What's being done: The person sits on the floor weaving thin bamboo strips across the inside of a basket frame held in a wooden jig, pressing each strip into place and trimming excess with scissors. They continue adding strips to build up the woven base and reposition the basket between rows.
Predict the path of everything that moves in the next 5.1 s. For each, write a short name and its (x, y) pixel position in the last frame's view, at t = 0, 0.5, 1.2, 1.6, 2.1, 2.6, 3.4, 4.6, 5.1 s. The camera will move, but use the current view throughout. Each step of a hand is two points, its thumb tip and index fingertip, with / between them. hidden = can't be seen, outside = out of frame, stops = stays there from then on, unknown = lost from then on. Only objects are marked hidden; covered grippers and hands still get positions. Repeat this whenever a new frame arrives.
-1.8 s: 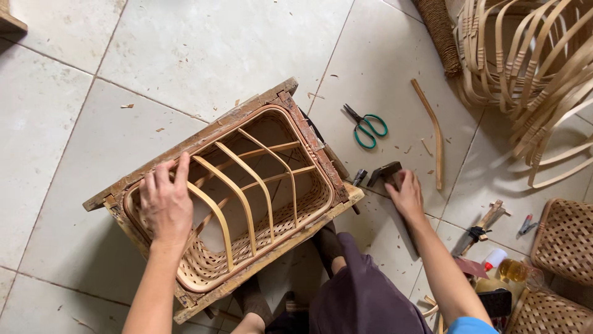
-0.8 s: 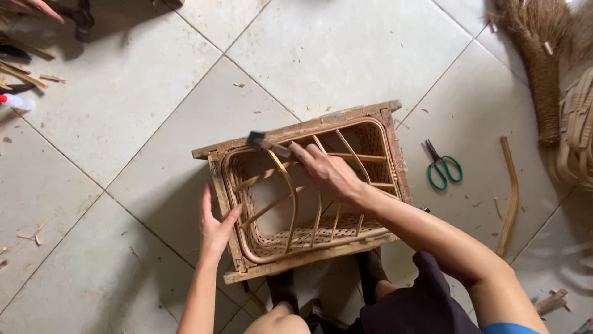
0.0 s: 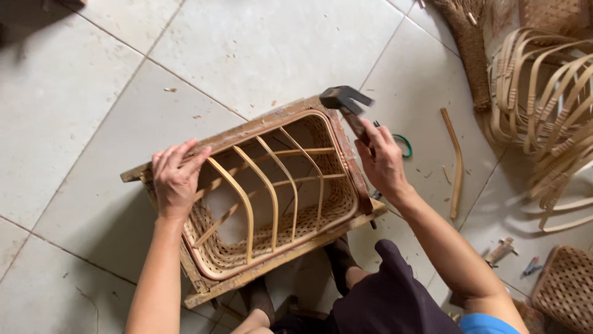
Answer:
claw hammer with wooden handle: (365, 136) (339, 139) (402, 227) (402, 247) (378, 252) (358, 251) (310, 259) (263, 169) (409, 176)
wooden jig with woven basket and yellowish boards: (259, 197) (260, 195) (248, 193) (254, 193) (262, 190) (266, 190) (277, 187) (274, 186) (273, 194)
left hand: (202, 160)/(210, 147) (201, 160)/(211, 148) (188, 234)/(153, 206) (206, 267)/(184, 242) (211, 264)/(189, 240) (214, 263)/(190, 239) (187, 257)/(189, 237) (186, 246)/(184, 235) (197, 168)/(192, 145)
right hand: (356, 140)/(359, 115) (337, 148)/(333, 123) (397, 231)/(398, 213) (401, 263)/(389, 232) (385, 249)/(369, 233) (360, 255)/(338, 241) (308, 269)/(282, 257) (262, 163)/(247, 142) (405, 165)/(412, 153)

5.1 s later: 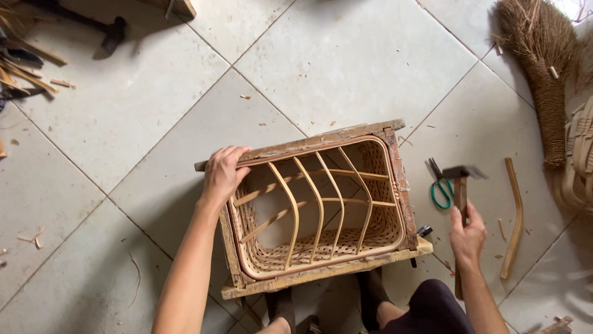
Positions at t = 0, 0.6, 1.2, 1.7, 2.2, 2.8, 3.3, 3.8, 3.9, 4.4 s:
claw hammer with wooden handle: (461, 221) (431, 223) (418, 234) stops
wooden jig with woven basket and yellowish boards: (313, 209) (319, 204) (322, 191) (325, 165) (322, 161) (319, 201) (324, 202) (332, 223) (334, 224) (312, 215)
left hand: (250, 169)/(251, 148) (212, 235)/(204, 219) (201, 283)/(233, 273) (178, 260)/(205, 246) (178, 249)/(201, 240) (218, 262)/(227, 254) (248, 175)/(236, 150) (262, 207)/(251, 188) (266, 212)/(253, 191) (253, 181)/(242, 164)
right hand: (454, 208)/(464, 198) (436, 220)/(451, 206) (465, 209)/(439, 215) (513, 182)/(483, 185) (507, 176)/(483, 169) (441, 218)/(427, 209) (424, 193)/(414, 189) (442, 214)/(432, 201) (443, 216)/(434, 202) (441, 222)/(423, 217)

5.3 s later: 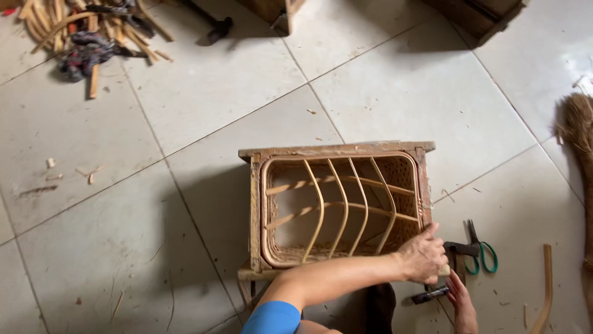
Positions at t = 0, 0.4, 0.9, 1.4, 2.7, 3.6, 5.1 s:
claw hammer with wooden handle: (454, 274) (454, 274) (468, 291) (530, 181) (516, 93) (537, 303) (545, 298)
wooden jig with woven basket and yellowish boards: (339, 209) (214, 152) (103, 134) (116, 124) stops
wooden jig with woven basket and gray-brown boards: (477, 17) (477, 17) (477, 17) (477, 17) (537, 16) (454, 130) (372, 137)
green-handled scissors: (479, 250) (479, 250) (479, 250) (479, 250) (479, 250) (479, 250) (485, 303)
knife with dark blade and wooden handle: hidden (423, 238) (423, 238) (423, 238) (423, 238) (423, 238) (462, 295)
dark metal socket wrench: (431, 295) (431, 295) (431, 295) (431, 295) (431, 295) (431, 295) outside
large bunch of bent bamboo strips: hidden hidden hidden outside (544, 5) (472, 131) (443, 194)
rectangular bamboo inner hoop: hidden hidden hidden hidden (556, 1) (480, 130) (393, 249)
left hand: (435, 275)/(427, 262) (319, 176)/(304, 181) (165, 175)/(157, 162) (320, 240)/(329, 232) (330, 251)/(338, 246) (350, 201)/(374, 170) (338, 196)/(356, 166)
right hand: (458, 274)/(450, 265) (446, 276)/(455, 270) (434, 314)/(445, 314) (454, 216)/(445, 223) (437, 150)/(433, 159) (472, 308)/(472, 313) (442, 288)/(460, 289)

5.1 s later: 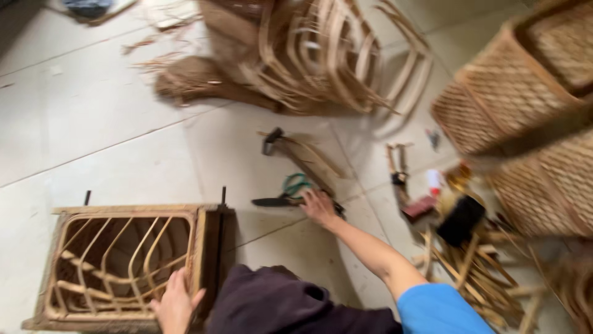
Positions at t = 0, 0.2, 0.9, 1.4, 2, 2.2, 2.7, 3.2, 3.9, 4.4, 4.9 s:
wooden jig with woven basket and gray-brown boards: (130, 267) (145, 253) (155, 232) (184, 249) (222, 269) (224, 269) (222, 266) (228, 265) (227, 269) stops
large bunch of bent bamboo strips: (120, 263) (120, 263) (120, 263) (120, 263) (120, 263) (199, 314) (214, 298) (210, 282) (182, 247) (159, 234) (218, 279)
left hand: (205, 286)/(179, 264) (208, 293)/(185, 271) (220, 270)/(196, 248) unknown
right hand: (298, 204)/(299, 190) (296, 227)/(296, 220) (317, 238)/(314, 233) (195, 322)/(189, 318) outside/(231, 314) outside/(226, 318) (240, 322)/(236, 313) (217, 305)/(217, 297) (197, 287)/(191, 281) (164, 271)/(153, 263) (199, 267)/(201, 268)

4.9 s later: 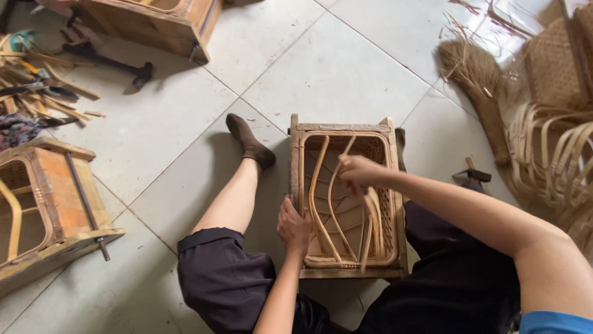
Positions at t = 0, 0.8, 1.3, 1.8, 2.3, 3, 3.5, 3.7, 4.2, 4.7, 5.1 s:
large bunch of bent bamboo strips: (369, 206) (338, 172) (325, 172) (298, 185) (253, 182) (114, 133) stops
pair of long bamboo strips: hidden hidden hidden (337, 226) (337, 226) (337, 226) (337, 200) (336, 195) (315, 189) (377, 110) (419, 158)
left hand: (307, 209)/(287, 196) (313, 199)/(293, 193) (311, 192)/(297, 184) (321, 193)/(320, 185) (267, 182)/(267, 171) (313, 200)/(291, 183) (303, 199)/(283, 185) (302, 199)/(281, 185) (298, 198)/(277, 183) stops
right hand: (340, 177)/(334, 178) (323, 141)/(333, 150) (305, 147)/(304, 152) (277, 177)/(272, 159) (295, 188)/(289, 173) (213, 119)/(204, 91) (331, 174)/(332, 174) (322, 179)/(323, 181) (301, 180)/(311, 178) (371, 138)/(365, 138) (407, 150)/(411, 148)

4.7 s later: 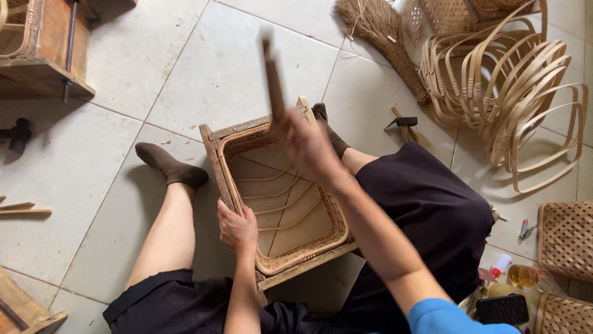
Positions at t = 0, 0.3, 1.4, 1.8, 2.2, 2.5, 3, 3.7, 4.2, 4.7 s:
pair of long bamboo strips: (277, 97) (347, 126) (379, 126) stops
small bunch of short bamboo strips: (276, 197) (276, 197) (279, 197) (278, 196) (280, 219) (277, 178) (291, 171) (367, 133) stops
left hand: (244, 206)/(217, 199) (244, 207)/(216, 200) (239, 212)/(211, 205) (239, 212)/(210, 206) (240, 212)/(210, 205) (240, 212)/(211, 206) (268, 204)/(243, 190) (361, 246)/(332, 251) (363, 245)/(331, 247) (322, 239)/(310, 220)
right hand: (289, 125)/(285, 126) (336, 120)/(340, 117) (273, 215)/(265, 208) (272, 209)/(267, 201) (274, 216)/(275, 212) (263, 179)/(263, 172) (299, 172)/(298, 167) (309, 201)/(320, 189) (307, 202)/(328, 189) (293, 131)/(286, 119)

